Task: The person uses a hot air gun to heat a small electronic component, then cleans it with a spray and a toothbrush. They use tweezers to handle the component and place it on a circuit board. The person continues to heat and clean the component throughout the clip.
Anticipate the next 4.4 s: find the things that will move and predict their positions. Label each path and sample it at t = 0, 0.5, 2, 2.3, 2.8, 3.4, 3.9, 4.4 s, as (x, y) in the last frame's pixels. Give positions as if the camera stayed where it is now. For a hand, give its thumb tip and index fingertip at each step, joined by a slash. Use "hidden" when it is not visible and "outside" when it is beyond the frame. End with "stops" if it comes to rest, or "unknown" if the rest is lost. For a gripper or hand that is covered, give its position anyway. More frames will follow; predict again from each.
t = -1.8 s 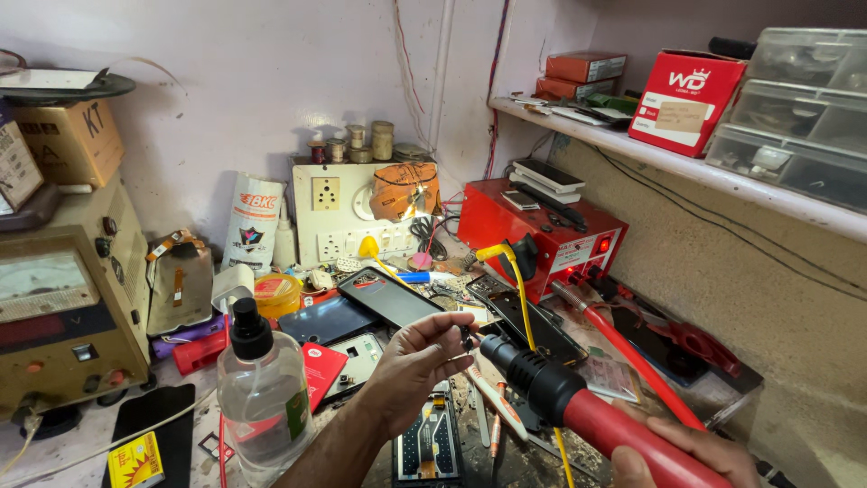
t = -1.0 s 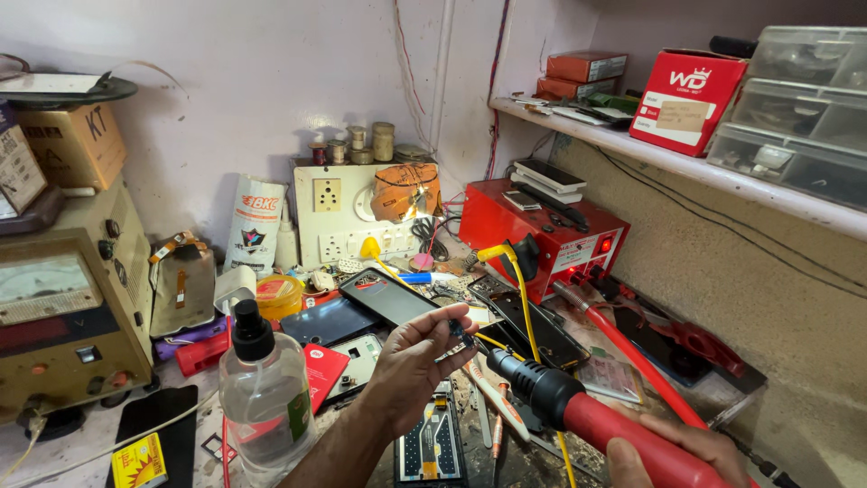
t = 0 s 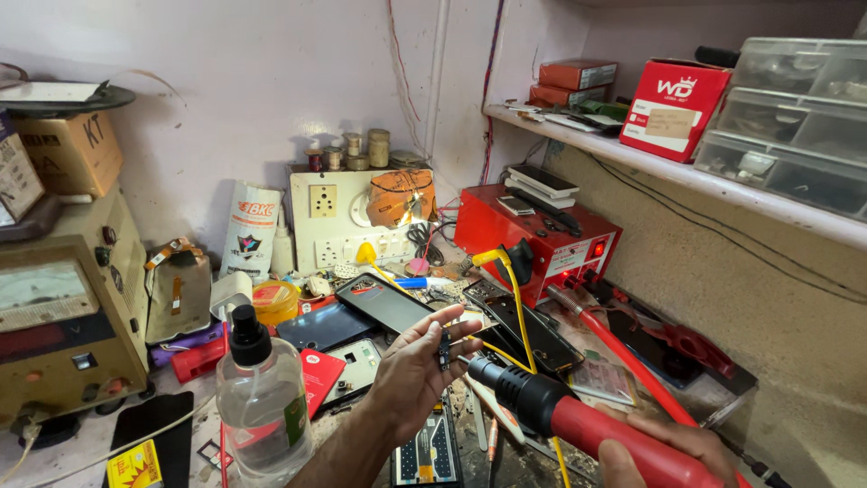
red and black hot air gun: (583, 426) (591, 374) (591, 310) (592, 308) (589, 308) (588, 316) (596, 316) (596, 323)
small dark electronic component: (444, 348) (438, 299) (431, 289) (431, 289) (439, 299) (441, 302) stops
left hand: (433, 324)/(461, 313) (427, 282)/(447, 268) (417, 288)/(424, 276) (420, 293)/(417, 263) (422, 288)/(431, 282) (426, 296)/(412, 256) (434, 303)/(404, 252) (430, 290)/(444, 276)
right hand: (610, 439)/(639, 427) (616, 418)/(641, 379) (625, 312)/(636, 309) (623, 305)/(636, 303) (619, 305)/(632, 302) (612, 311)/(632, 300) (620, 311)/(637, 301) (620, 315)/(641, 302)

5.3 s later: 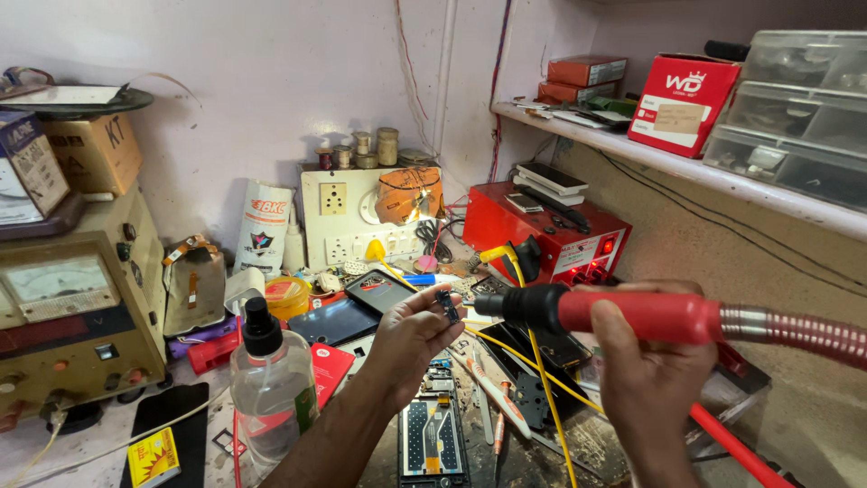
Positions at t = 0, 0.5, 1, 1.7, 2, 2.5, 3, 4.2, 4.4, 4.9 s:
red and black hot air gun: (584, 312) (557, 313) (549, 308) (545, 321) (571, 318) (593, 311) (588, 311) (586, 314) (590, 314) (598, 322)
left hand: (443, 318)/(449, 289) (442, 300)/(457, 297) (456, 326)/(457, 298) (433, 298)/(453, 300) (441, 298)/(449, 299) (456, 316)/(458, 312) (459, 316)/(457, 312) (461, 318)/(459, 312) (461, 317)/(460, 312) (442, 310)/(449, 293)
right hand: (601, 308)/(624, 294) (565, 309)/(591, 291) (557, 310)/(588, 290) (550, 316)/(576, 298) (588, 313)/(612, 300) (615, 304)/(638, 293) (606, 304)/(632, 291) (605, 307)/(627, 295) (607, 308)/(631, 296) (616, 314)/(639, 304)

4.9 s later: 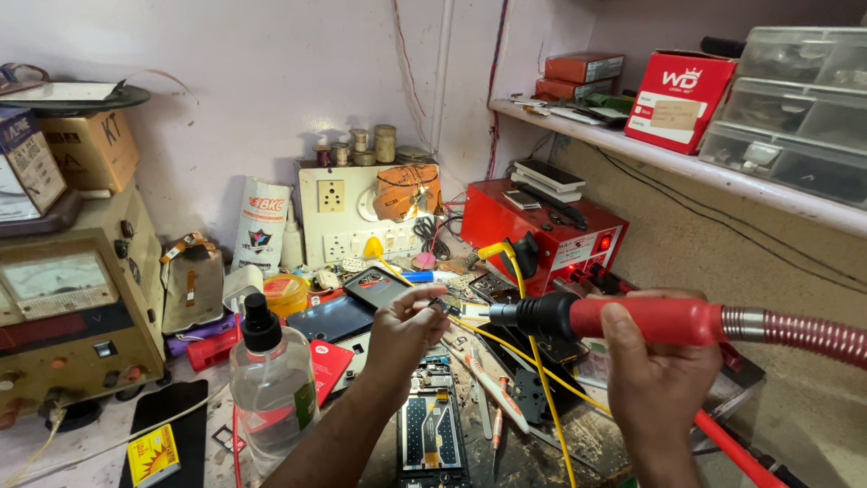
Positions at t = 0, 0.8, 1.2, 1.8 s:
red and black hot air gun: (595, 319) (571, 324) (571, 330) (610, 268)
small dark electronic component: (446, 306) (452, 320) (451, 326) (450, 335)
left hand: (441, 308)/(447, 291) (447, 318)/(458, 321) (446, 325)/(455, 310) (451, 332)/(461, 321)
right hand: (613, 310)/(636, 300) (584, 322)/(610, 306) (585, 325)/(608, 312) (642, 276)/(637, 274)

